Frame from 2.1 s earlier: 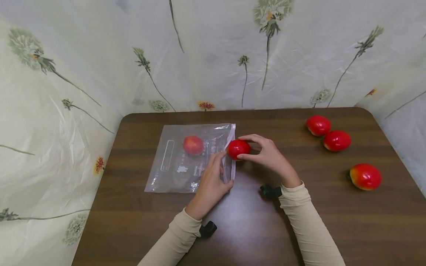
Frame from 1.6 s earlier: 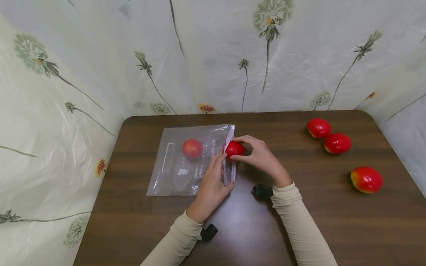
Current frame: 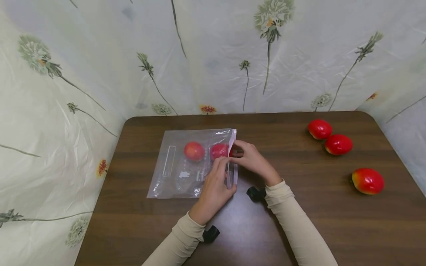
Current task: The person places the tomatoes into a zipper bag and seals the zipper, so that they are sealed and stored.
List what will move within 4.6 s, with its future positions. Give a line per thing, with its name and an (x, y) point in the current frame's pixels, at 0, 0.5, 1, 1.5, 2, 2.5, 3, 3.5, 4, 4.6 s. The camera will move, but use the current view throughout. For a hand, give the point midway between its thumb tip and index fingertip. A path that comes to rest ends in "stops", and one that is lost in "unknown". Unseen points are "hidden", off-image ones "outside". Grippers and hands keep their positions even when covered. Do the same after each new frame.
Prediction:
red tomato: (220, 152) (215, 152) (210, 150) (208, 147) stops
right hand: (235, 152) (232, 150) (225, 149) (223, 146) (222, 144) (222, 144) (222, 145) (229, 147) (235, 151) (241, 153)

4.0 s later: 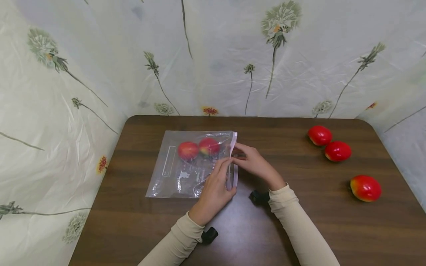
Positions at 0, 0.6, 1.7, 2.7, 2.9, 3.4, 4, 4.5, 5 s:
red tomato with yellow patch: (365, 188) (365, 188) (365, 188) (365, 188) (365, 188) (365, 188) (362, 186) (358, 184) (340, 180)
right hand: (236, 153) (243, 155) (278, 158) (344, 164) (353, 167) (370, 177) (369, 180) (364, 179) (345, 176)

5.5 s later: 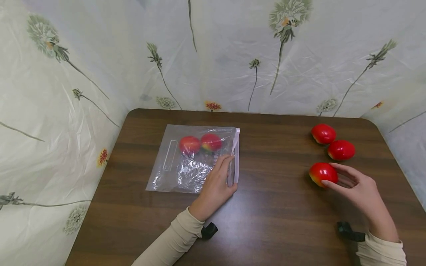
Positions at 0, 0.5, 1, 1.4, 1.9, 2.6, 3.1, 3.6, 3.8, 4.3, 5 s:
red tomato with yellow patch: (324, 174) (305, 168) (289, 165) (279, 162) (266, 159) (246, 153) (236, 152) (232, 151) (232, 151) (231, 152) (224, 148)
right hand: (331, 171) (313, 165) (297, 163) (287, 160) (274, 156) (255, 151) (244, 150) (241, 149) (242, 150) (244, 151) (238, 148)

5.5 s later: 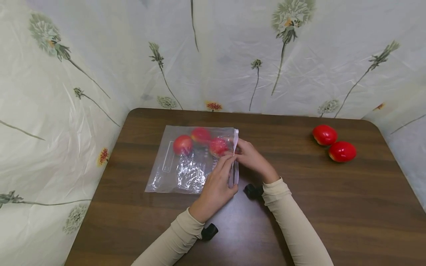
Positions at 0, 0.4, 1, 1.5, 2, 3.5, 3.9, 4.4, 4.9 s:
right hand: (234, 146) (232, 143) (232, 152) (229, 153) (229, 153) (244, 152) (255, 150) (273, 150) (291, 152)

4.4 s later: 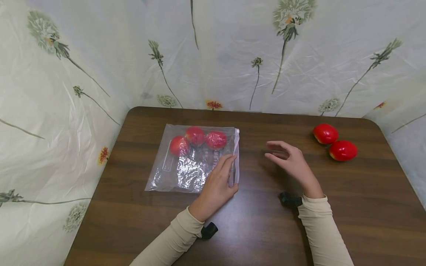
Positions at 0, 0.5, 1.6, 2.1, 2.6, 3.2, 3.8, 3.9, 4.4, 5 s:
red tomato: (343, 151) (343, 151) (343, 151) (343, 151) (343, 150) (343, 150) (344, 150) (344, 150) (342, 149) (315, 146)
right hand: (273, 149) (291, 151) (325, 145) (345, 144) (350, 143) (352, 144) (352, 145) (352, 145) (350, 144) (323, 145)

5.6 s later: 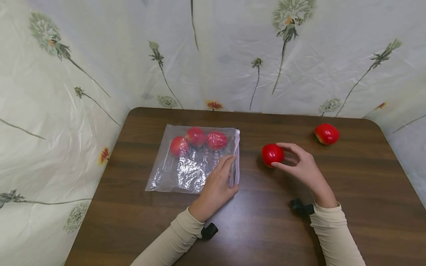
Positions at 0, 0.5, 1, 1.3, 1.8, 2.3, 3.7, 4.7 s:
red tomato: (272, 155) (255, 157) (242, 157) (233, 158) (231, 158) (227, 158) hidden hidden
right hand: (281, 153) (264, 156) (249, 156) (243, 157) stops

